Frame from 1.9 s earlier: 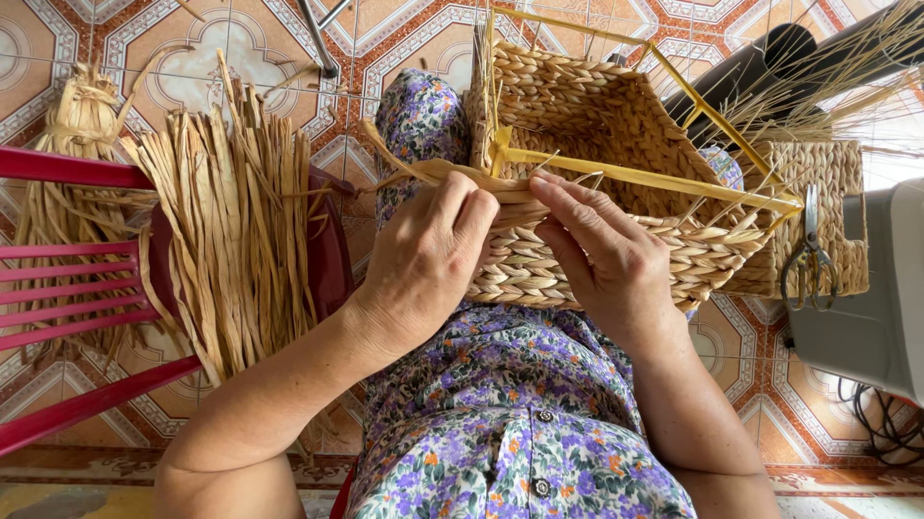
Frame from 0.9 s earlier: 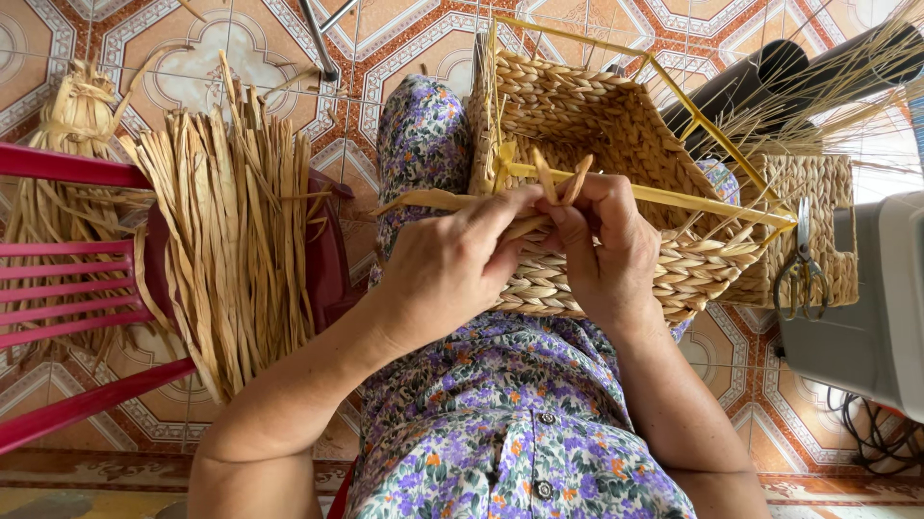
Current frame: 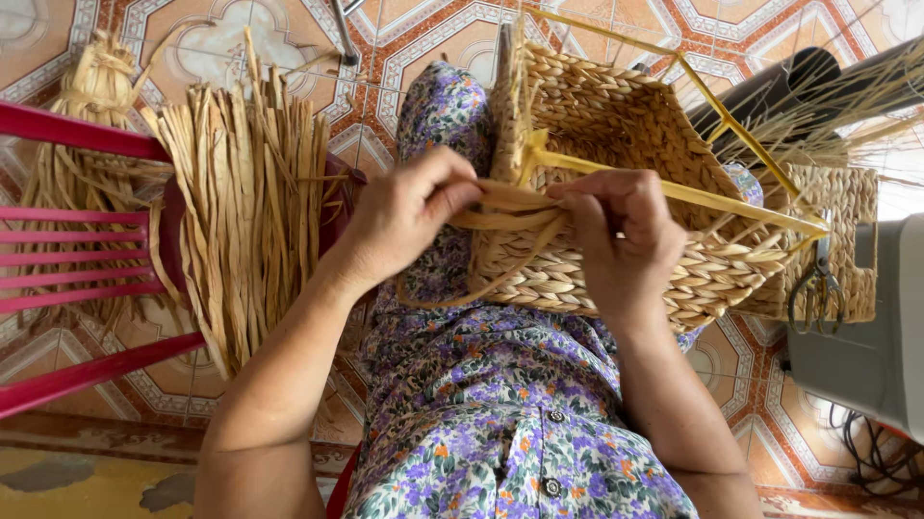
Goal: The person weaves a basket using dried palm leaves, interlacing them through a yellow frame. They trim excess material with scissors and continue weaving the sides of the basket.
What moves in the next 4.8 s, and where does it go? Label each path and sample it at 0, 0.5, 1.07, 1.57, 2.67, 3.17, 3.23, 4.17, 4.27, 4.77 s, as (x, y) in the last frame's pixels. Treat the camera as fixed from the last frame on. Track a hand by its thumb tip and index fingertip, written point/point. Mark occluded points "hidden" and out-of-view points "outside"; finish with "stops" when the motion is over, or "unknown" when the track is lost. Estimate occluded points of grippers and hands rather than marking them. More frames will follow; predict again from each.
long dried palm leaf strip: hidden hidden hidden hidden (354, 237) (351, 202) (348, 216) (458, 152) (329, 87) (497, 95)
left hand: (468, 180)/(459, 173) (219, 186)/(209, 186) (215, 180)/(207, 177) unknown
right hand: (575, 189)/(593, 170) (828, 266)/(795, 264) (776, 256)/(764, 248) (685, 269)/(694, 234) (585, 242)/(603, 239) (581, 198)/(589, 187) (583, 180)/(590, 180) (542, 200)/(546, 180) (551, 187)/(559, 177) (574, 197)/(576, 173)

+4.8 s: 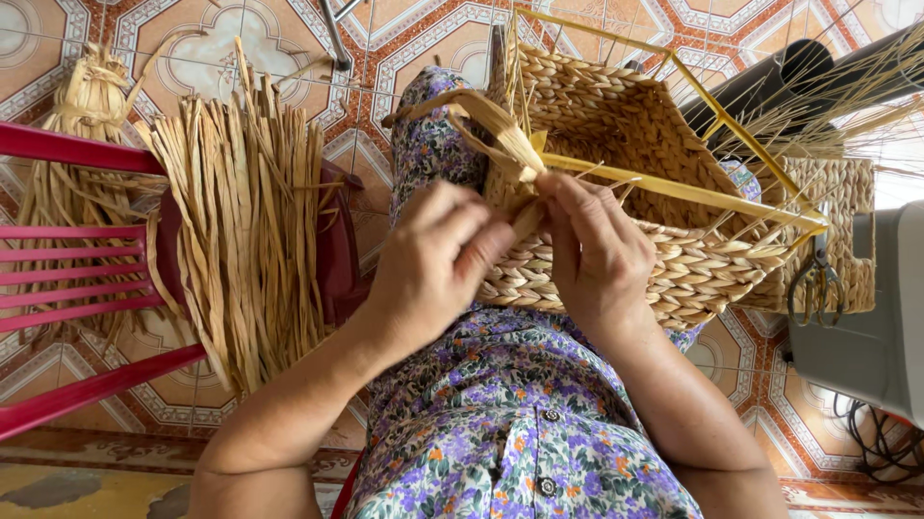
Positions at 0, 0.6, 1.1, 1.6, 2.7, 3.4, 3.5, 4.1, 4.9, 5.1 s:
woven basket with yellow frame: (632, 185) (628, 186) (624, 189) (623, 182) (624, 176) (619, 184) (623, 184) (659, 188) (585, 172) (559, 170)
long dried palm leaf strip: (469, 104) (446, 280) (450, 286) (450, 286) (301, 216) (474, 236) (482, 222) (340, 154) (578, 215) (562, 233)
left hand: (505, 238)/(493, 221) (504, 189)/(515, 174) (478, 198)/(480, 169) (445, 157)/(465, 155) (115, 213)/(211, 224) (497, 248)/(479, 195) (490, 239)/(489, 182) (534, 194)/(526, 183) (395, 117)/(390, 109) (395, 152)/(377, 147)
right hand: (553, 201)/(553, 177) (524, 237)/(529, 174) (650, 251)/(639, 237) (692, 245)/(687, 238) (596, 245)/(597, 234) (535, 197)/(535, 188) (536, 201)/(537, 189) (528, 202)/(554, 193) (818, 226)/(834, 219) (750, 215)/(759, 197)

